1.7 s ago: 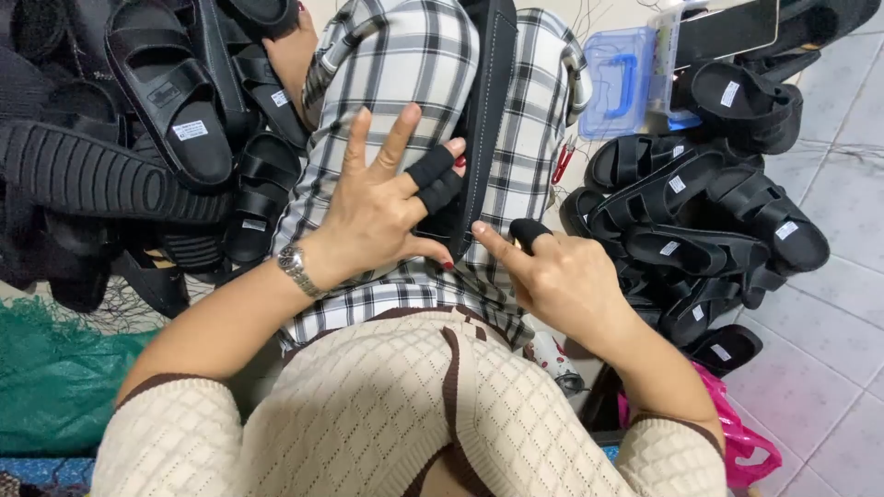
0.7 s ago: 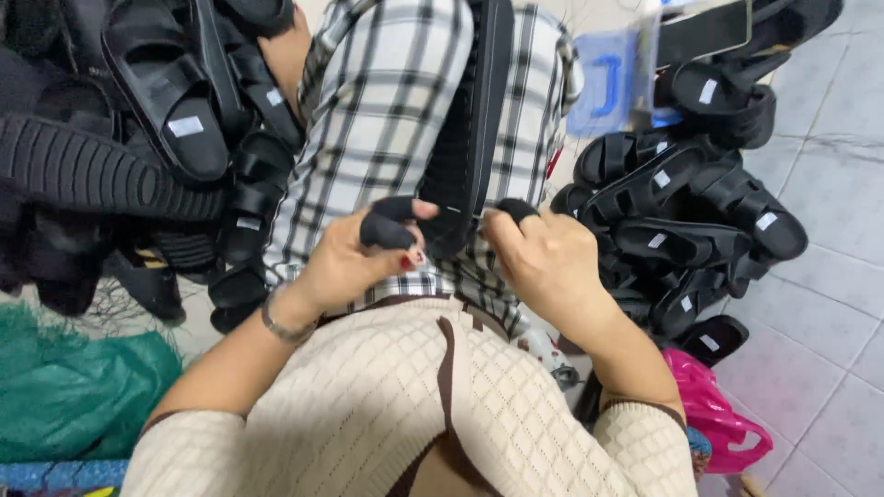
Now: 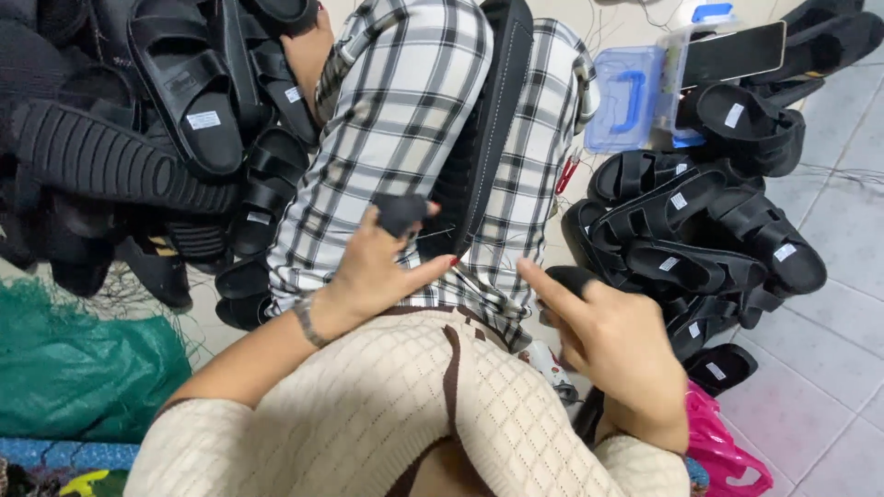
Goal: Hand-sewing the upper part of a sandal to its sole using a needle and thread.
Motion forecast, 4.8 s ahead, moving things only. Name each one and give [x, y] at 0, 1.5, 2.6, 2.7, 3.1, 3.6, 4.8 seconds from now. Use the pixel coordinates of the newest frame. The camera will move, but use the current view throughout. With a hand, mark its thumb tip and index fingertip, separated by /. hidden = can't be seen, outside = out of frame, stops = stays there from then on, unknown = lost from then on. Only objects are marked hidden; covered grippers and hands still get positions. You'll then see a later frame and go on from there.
black sandal with white stitching: [485, 131] [496, 143] [509, 137] stops
wooden-handled sewing awl: [566, 297] [537, 260] [576, 197] [583, 192] [582, 176] [576, 197] [610, 182]
thin sewing thread: [439, 232] hidden [463, 225] stops
left hand: [455, 264]/[437, 207] [443, 283]/[408, 264] [259, 145]/[282, 151] [310, 190]/[301, 189] [561, 478]/[548, 435] [547, 295]/[543, 271] [520, 333]/[522, 308]
right hand: [559, 314]/[526, 263] [507, 258]/[504, 242] [551, 175]/[555, 174] [554, 168]/[560, 169] [554, 156]/[559, 153] [545, 171]/[553, 171] [587, 162]/[583, 153]

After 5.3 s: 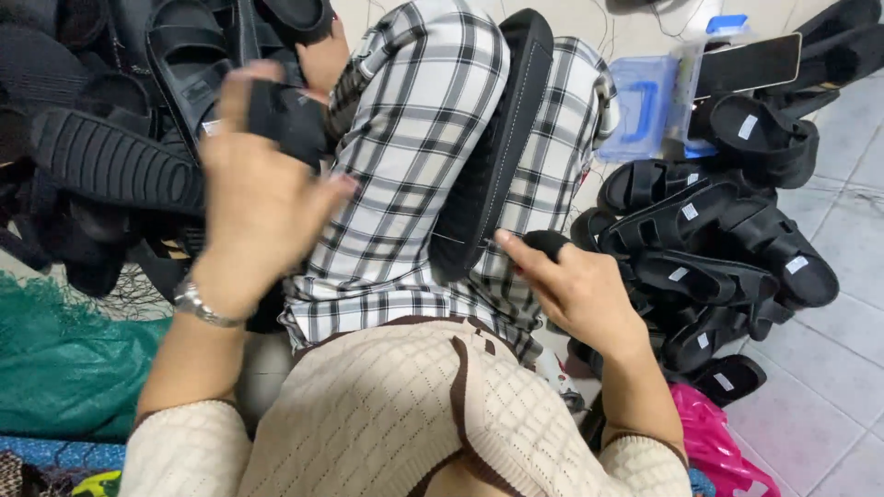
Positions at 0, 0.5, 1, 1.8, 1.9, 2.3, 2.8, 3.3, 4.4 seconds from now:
black sandal with white stitching: [495, 145] [488, 168] [482, 169] [481, 175] [481, 175] [474, 177] [476, 178] [472, 189] [483, 185]
wooden-handled sewing awl: [536, 254] [518, 268] [503, 267] [503, 274] [502, 272] [550, 307] [517, 287] [494, 297] [531, 256]
thin sewing thread: [453, 239] [453, 239] [451, 247] [449, 259] [449, 258] [436, 263] [470, 281] [444, 273] [481, 268]
left hand: [343, 191]/[330, 111] [440, 297]/[469, 192] [451, 290]/[466, 203] [427, 283]/[436, 265] [438, 275]/[441, 254] [462, 293]/[437, 257] [467, 300]/[429, 267] [432, 288]/[417, 264] [451, 290]/[408, 310]
right hand: [527, 273]/[507, 233] [520, 288]/[483, 253] [512, 293]/[479, 257] [493, 279]/[484, 264] [491, 279]/[485, 265] [542, 321]/[508, 286] [483, 307]/[483, 305] [498, 290]/[485, 269] [500, 246]/[497, 256]

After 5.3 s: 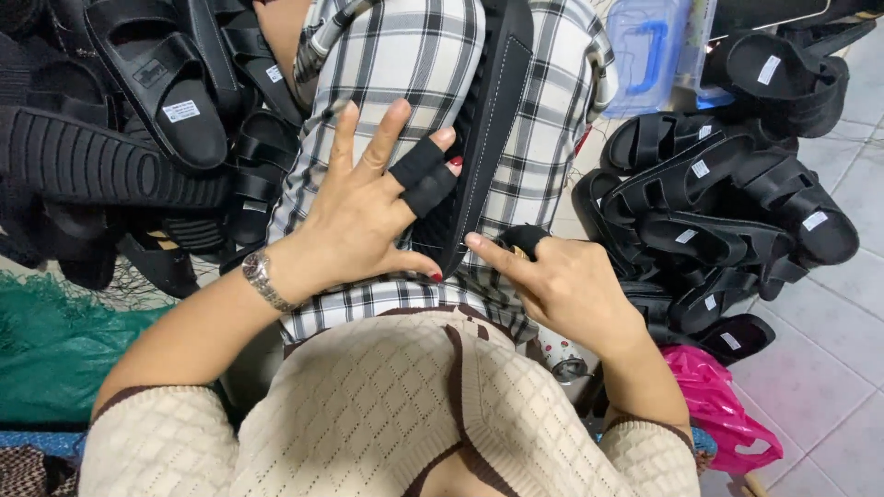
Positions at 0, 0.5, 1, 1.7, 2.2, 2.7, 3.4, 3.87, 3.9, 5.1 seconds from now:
black sandal with white stitching: [486, 138] [485, 125] [475, 131] [475, 131] [493, 125] [482, 130] [483, 134] [483, 134] [483, 134] [483, 173]
wooden-handled sewing awl: [514, 251] [497, 248] [524, 257] [501, 243] [575, 292] [519, 275] [716, 253] [552, 277] [562, 274] [500, 231]
thin sewing thread: hidden hidden [436, 227] [435, 223] [434, 230] [466, 243] [440, 220] [452, 256] [453, 257] hidden
left hand: [431, 275]/[457, 162] [455, 266]/[466, 174] [390, 280]/[396, 264] [430, 235]/[422, 219] [444, 262]/[427, 207] [464, 273]/[447, 198] [331, 193]/[288, 183] [423, 322]/[442, 306] [427, 314]/[448, 296] [419, 302]/[395, 279]
right hand: [512, 272]/[474, 235] [508, 278]/[472, 234] [607, 200]/[632, 194] [481, 236]/[476, 223] [577, 307]/[546, 262] [486, 271]/[487, 264] [693, 224]/[688, 208] [503, 280]/[504, 281] [510, 275]/[507, 276] [475, 213]/[512, 160]

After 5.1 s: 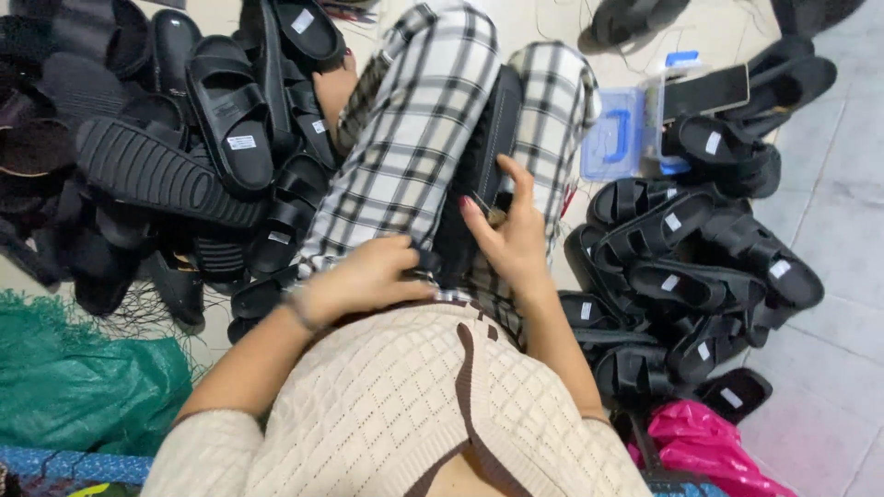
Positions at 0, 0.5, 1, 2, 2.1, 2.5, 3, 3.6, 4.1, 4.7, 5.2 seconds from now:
black sandal with white stitching: [482, 173] [472, 155] [472, 155] [475, 151] [473, 148] [475, 139] stops
wooden-handled sewing awl: [496, 217] [621, 216] [503, 235] [498, 242] [494, 240] [500, 237] [496, 223] [493, 223] [494, 222] [499, 228] [492, 226]
thin sewing thread: hidden hidden [436, 231] [440, 230] [440, 230] [442, 229] [447, 219] [444, 216] [439, 197] [432, 212] [440, 211]
right hand: [475, 204]/[505, 161] [606, 222]/[606, 196] [500, 250]/[472, 225] [501, 263]/[470, 223] [497, 259]/[468, 223] [486, 241]/[482, 222] [482, 224]/[476, 211] [481, 225]/[467, 206] [483, 231]/[475, 207] [485, 229]/[491, 223] [478, 231]/[474, 218]

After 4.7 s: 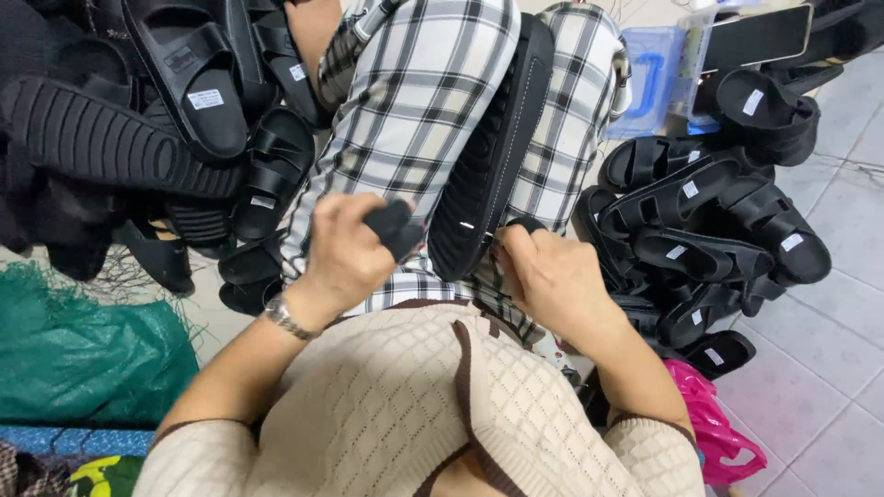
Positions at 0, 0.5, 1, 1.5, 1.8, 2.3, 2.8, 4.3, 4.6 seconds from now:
black sandal with white stitching: [495, 145] [495, 145] [497, 144] [495, 140] [507, 140] [508, 146] stops
wooden-handled sewing awl: [518, 244] [511, 246] [580, 292] [565, 277] [578, 243] [619, 266] [562, 277] [537, 250] [516, 256]
thin sewing thread: [442, 232] [451, 226] [441, 234] [495, 258] [462, 234] [475, 226] [505, 252] hidden hidden
left hand: [426, 234]/[397, 234] [437, 237]/[438, 218] [446, 269]/[427, 211] [477, 273]/[470, 192] [462, 271]/[462, 205] [379, 186]/[359, 170] [444, 282]/[420, 293] [466, 271]/[485, 169] [470, 268]/[488, 170]
right hand: [501, 245]/[508, 237] [494, 250]/[490, 235] [563, 319]/[543, 259] [526, 293]/[527, 289] [553, 247]/[542, 245] [594, 235]/[594, 221] [533, 267]/[525, 268] [531, 273]/[500, 229] [515, 274]/[486, 233]

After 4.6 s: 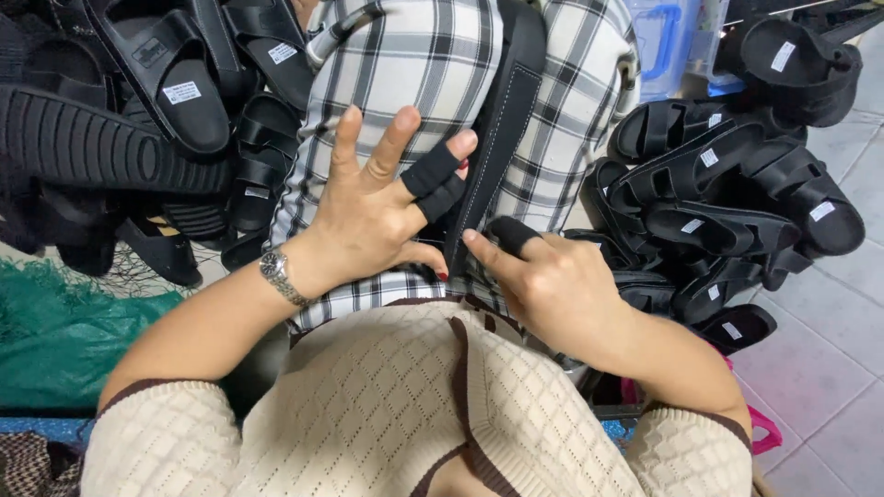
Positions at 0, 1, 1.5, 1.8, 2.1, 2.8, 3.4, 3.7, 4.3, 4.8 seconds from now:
wooden-handled sewing awl: [508, 255] [518, 240] [518, 245] [516, 243] [559, 270] [575, 254] [576, 245] [845, 285] [575, 235] [658, 192]
thin sewing thread: hidden [445, 222] [453, 227] [454, 225] [482, 234] [497, 231] [452, 220] [458, 228] [458, 225] [452, 231]
left hand: [460, 268]/[472, 162] [427, 237]/[435, 213] [445, 256]/[443, 232] [440, 250]/[443, 229] [469, 260]/[453, 224] [479, 263]/[474, 188] [385, 221]/[368, 207] [240, 178]/[217, 157] [463, 254]/[423, 240] [302, 238]/[286, 262]
right hand: [509, 274]/[474, 232] [507, 238]/[487, 224] [510, 245]/[479, 222] [510, 239]/[486, 225] [558, 282]/[520, 241] [547, 252]/[540, 244] [569, 226]/[564, 212] [807, 246]/[858, 230] [545, 248]/[536, 251] [613, 205]/[636, 162]

